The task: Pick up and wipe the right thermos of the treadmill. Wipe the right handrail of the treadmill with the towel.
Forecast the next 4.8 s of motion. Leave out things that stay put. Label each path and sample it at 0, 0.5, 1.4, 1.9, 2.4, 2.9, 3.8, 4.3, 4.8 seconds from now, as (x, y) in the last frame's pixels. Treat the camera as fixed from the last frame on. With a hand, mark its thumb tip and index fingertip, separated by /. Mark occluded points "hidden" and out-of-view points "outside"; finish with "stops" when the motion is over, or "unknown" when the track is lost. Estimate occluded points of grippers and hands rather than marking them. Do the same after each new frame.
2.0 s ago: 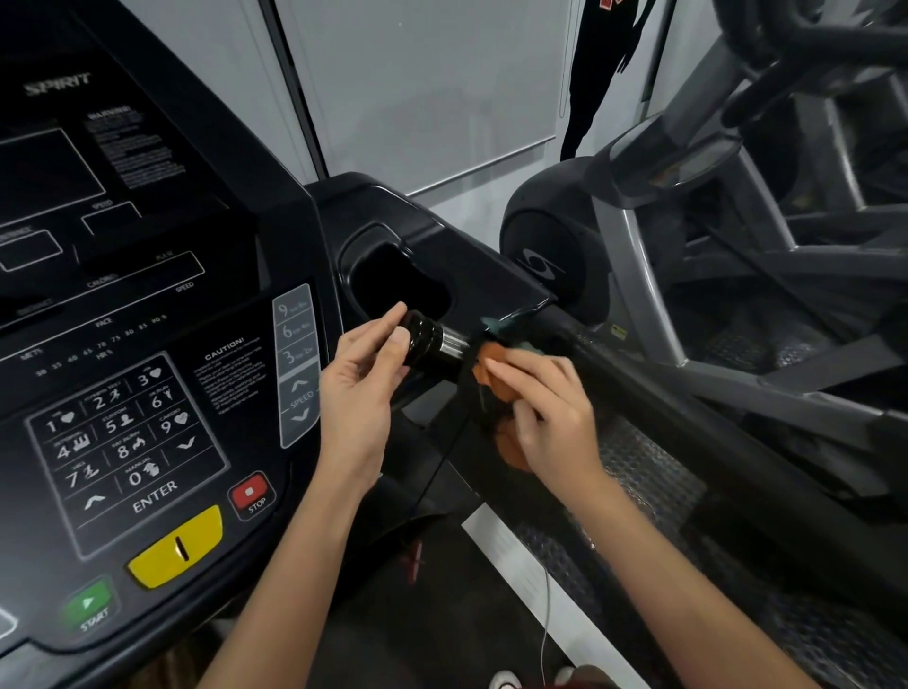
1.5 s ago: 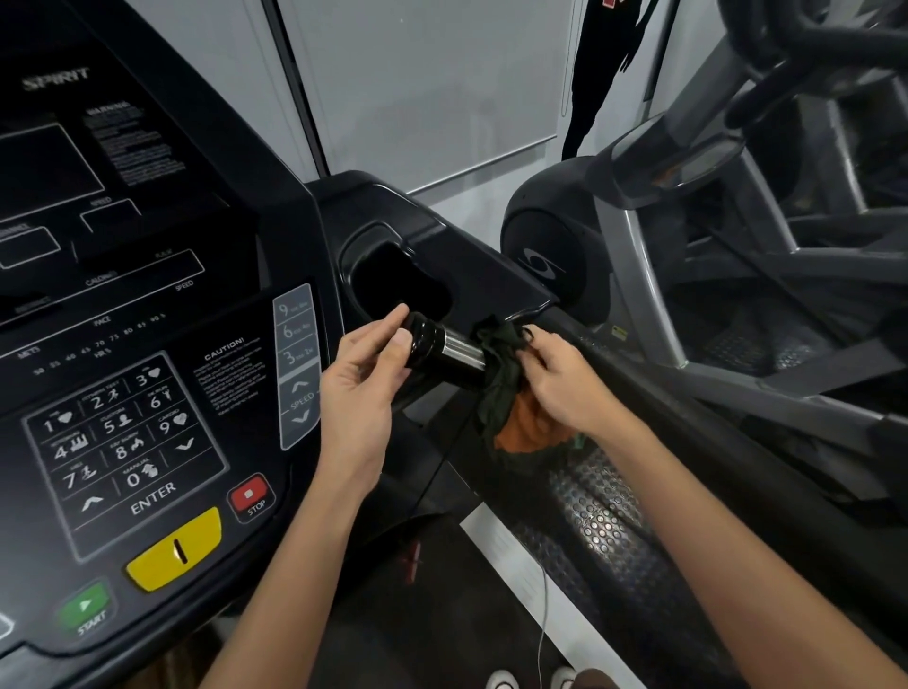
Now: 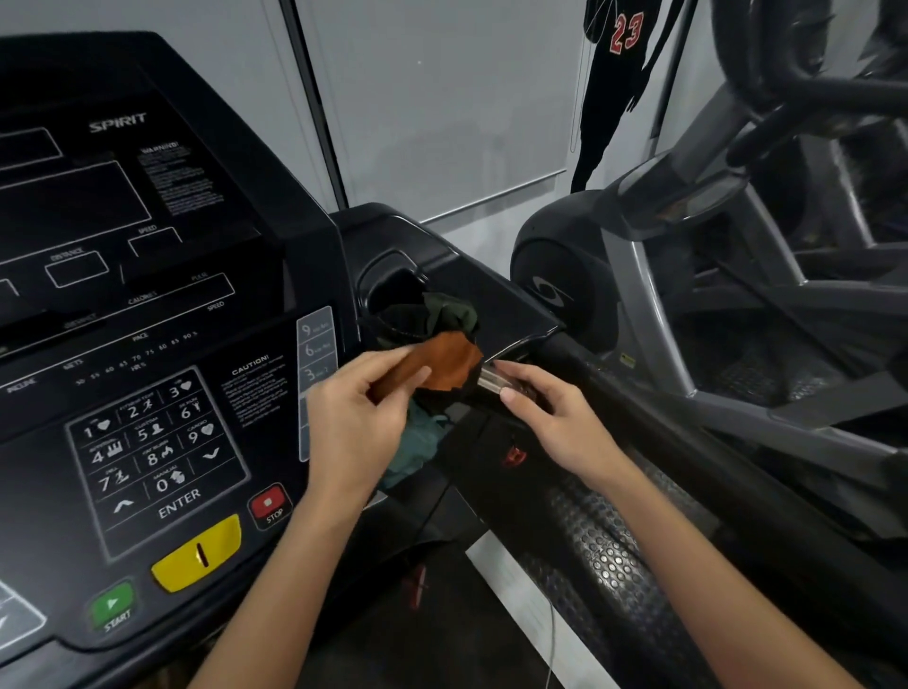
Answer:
orange, teal and dark green towel: (428, 372) (392, 383) (432, 372) (430, 374) (416, 385) (482, 412) (743, 380) (610, 363) (602, 371)
left hand: (429, 369)/(427, 335) (404, 355)/(408, 356) (447, 363)/(443, 320) (442, 371)/(426, 340) (413, 336)/(411, 370) (494, 397)/(477, 409) (601, 384)/(602, 367) (577, 389)/(550, 361) (574, 397)/(556, 357)
right hand: (500, 390)/(488, 362) (500, 389)/(488, 361) (497, 390)/(488, 364) (498, 389)/(487, 364) (500, 392)/(489, 364) (542, 382)/(507, 353) (713, 315)/(698, 327) (596, 349)/(587, 339) (598, 368)/(574, 348)

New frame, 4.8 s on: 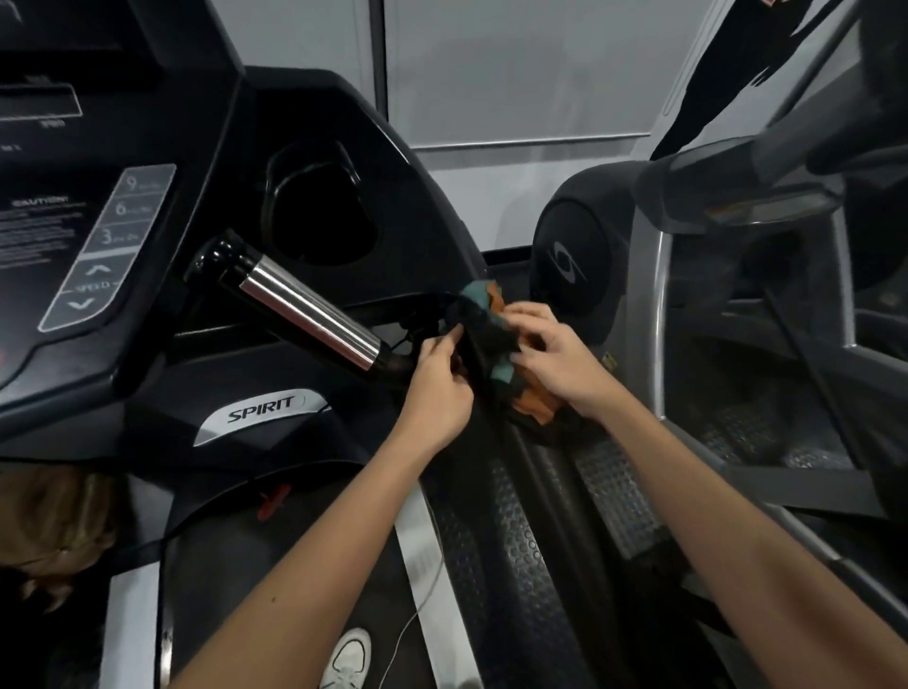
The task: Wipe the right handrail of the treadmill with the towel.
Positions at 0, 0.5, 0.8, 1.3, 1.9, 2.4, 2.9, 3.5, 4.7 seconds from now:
orange, teal and dark green towel: (508, 355) (568, 422) (492, 336) (496, 331) (487, 329) (514, 353) (532, 348) (493, 342) (510, 331)
left hand: (457, 372)/(461, 322) (468, 370)/(461, 321) (468, 382)/(465, 324) (471, 383)/(465, 323) (454, 394)/(469, 332) (463, 390)/(465, 324) (477, 382)/(464, 323) (467, 393)/(468, 336) (485, 404)/(471, 357)
right hand: (504, 350)/(487, 319) (541, 400)/(527, 376) (491, 333)/(482, 302) (503, 326)/(489, 305) (495, 341)/(470, 308) (521, 343)/(501, 328) (526, 350)/(526, 334) (492, 364)/(472, 316) (506, 327)/(491, 317)

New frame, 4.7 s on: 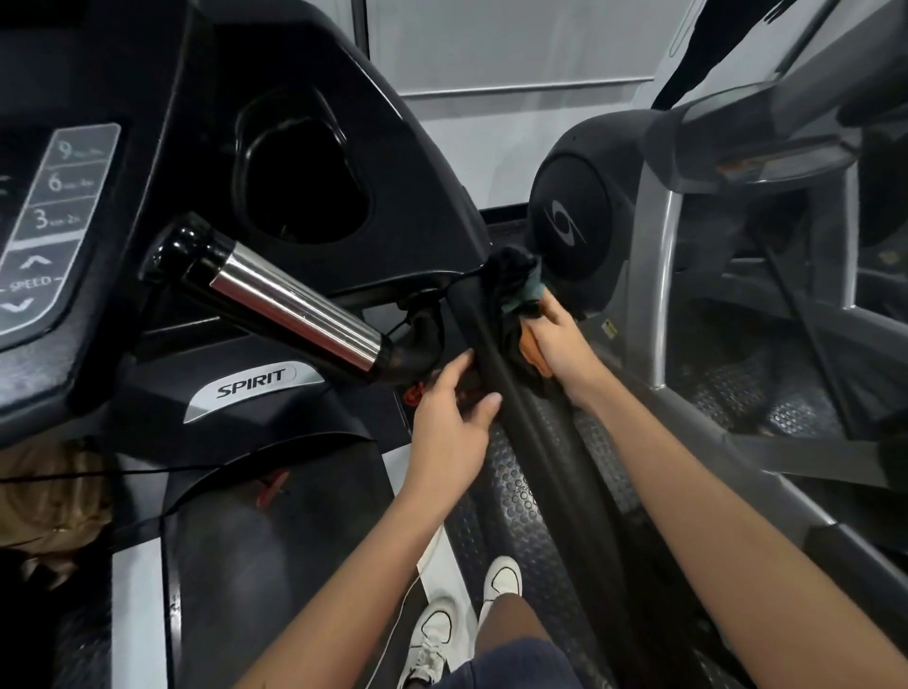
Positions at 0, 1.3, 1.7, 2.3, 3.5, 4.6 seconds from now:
orange, teal and dark green towel: (519, 313) (495, 333) (505, 334) (506, 324) (531, 374) (522, 428)
left hand: (495, 395)/(478, 343) (460, 368)/(465, 327) (533, 331)/(475, 267) (473, 320)/(467, 299) (500, 360)/(497, 335) (545, 435)/(523, 402)
right hand: (516, 308)/(499, 297) (472, 315)/(477, 272) (596, 315)/(573, 298) (549, 380)/(531, 355) (542, 385)/(529, 359) (563, 405)/(542, 380)

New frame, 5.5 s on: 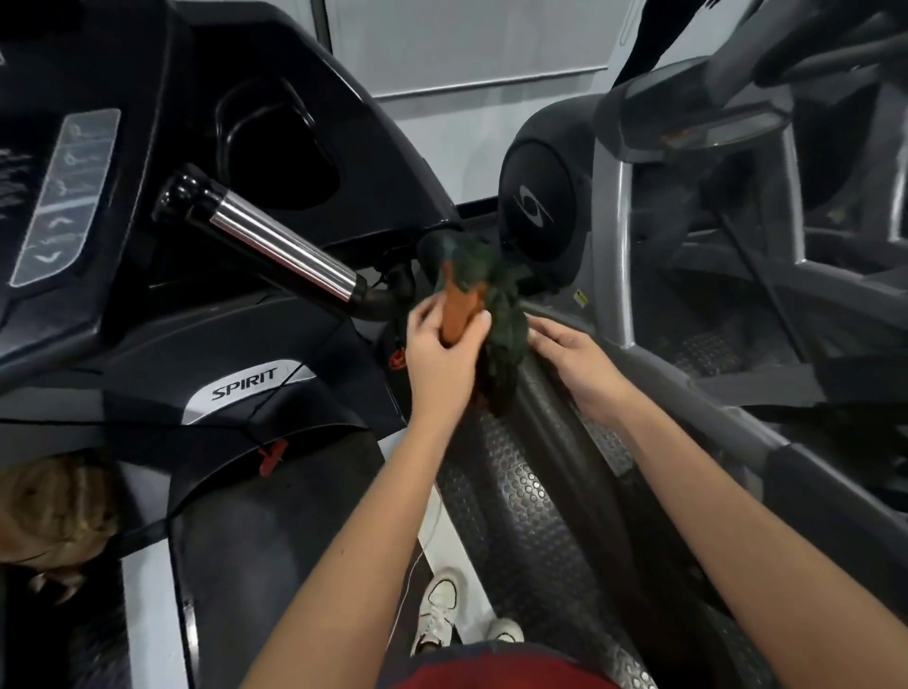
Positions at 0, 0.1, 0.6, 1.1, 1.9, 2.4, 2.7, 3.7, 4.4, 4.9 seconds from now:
orange, teal and dark green towel: (475, 313) (443, 305) (481, 299) (483, 342) (451, 287) (562, 420) (516, 382) (611, 451) (613, 526) (591, 497)
left hand: (487, 307)/(471, 290) (465, 309)/(461, 303) (493, 304)/(471, 282) (513, 325)/(510, 333) (444, 350)/(448, 320) (481, 374)/(484, 353) (490, 399)/(487, 359) (533, 441)/(497, 388) (531, 449)/(502, 406) (559, 526)/(552, 481)
right hand: (521, 332)/(505, 316) (521, 332)/(506, 312) (522, 332)/(506, 318) (573, 281)/(548, 283) (443, 290)/(439, 250) (585, 438)/(559, 419) (527, 403)/(515, 359) (618, 459)/(590, 432) (651, 581)/(617, 546) (617, 532)/(581, 501)

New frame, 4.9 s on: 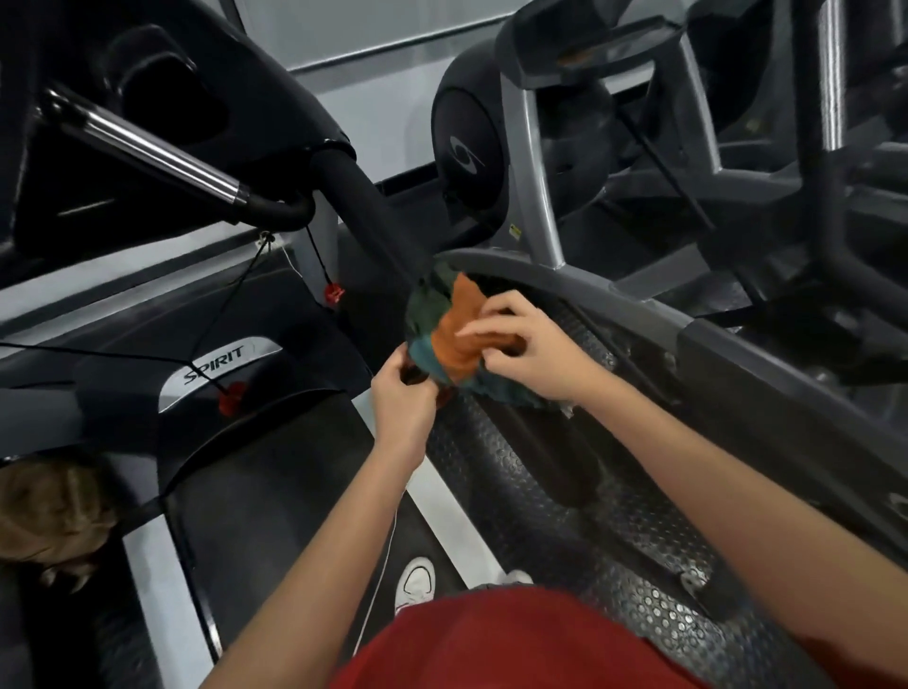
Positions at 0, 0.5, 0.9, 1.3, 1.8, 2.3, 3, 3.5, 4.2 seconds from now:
orange, teal and dark green towel: (460, 334) (514, 354) (508, 397) (560, 398) (506, 373) (517, 399) (474, 355) (513, 396) (464, 348)
left hand: (448, 372)/(439, 338) (472, 389)/(439, 346) (473, 401)/(442, 354) (473, 393)/(440, 350) (474, 392)/(440, 352) (472, 395)/(439, 352) (498, 387)/(471, 334) (523, 437)/(527, 396) (469, 384)/(466, 347)
right hand: (479, 355)/(455, 341) (526, 361)/(504, 339) (536, 428)/(508, 406) (562, 400)/(541, 378) (504, 384)/(493, 336) (526, 422)/(512, 384) (548, 345)/(524, 317) (556, 389)/(540, 391) (550, 395)/(530, 385)

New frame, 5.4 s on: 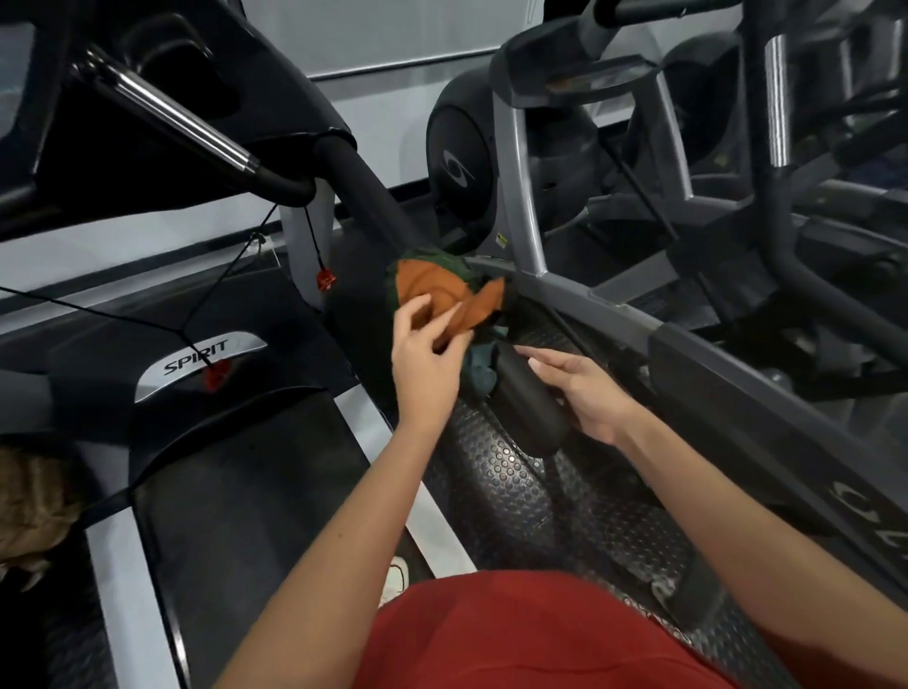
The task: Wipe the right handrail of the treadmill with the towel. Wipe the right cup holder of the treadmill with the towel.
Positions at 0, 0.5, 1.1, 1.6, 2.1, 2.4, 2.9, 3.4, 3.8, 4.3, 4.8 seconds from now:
orange, teal and dark green towel: (451, 310) (471, 346) (445, 308) (383, 224) (340, 165) (331, 163) (209, 4) (236, 85) (212, 66) (164, 85) (177, 104)
left hand: (464, 326)/(454, 301) (478, 398)/(462, 326) (463, 342)/(434, 280) (379, 236)/(366, 209) (331, 176)/(326, 150) (327, 167)/(320, 146) outside (85, 13)/outside outside stops
right hand: (525, 365)/(509, 352) (550, 306)/(538, 284) (459, 321)/(441, 280) (392, 217)/(387, 201) (352, 161)/(346, 149) (349, 152)/(340, 142) outside (215, 111)/(225, 94) (196, 113)/(229, 123) (156, 105)/(136, 109) (190, 118)/(197, 136)

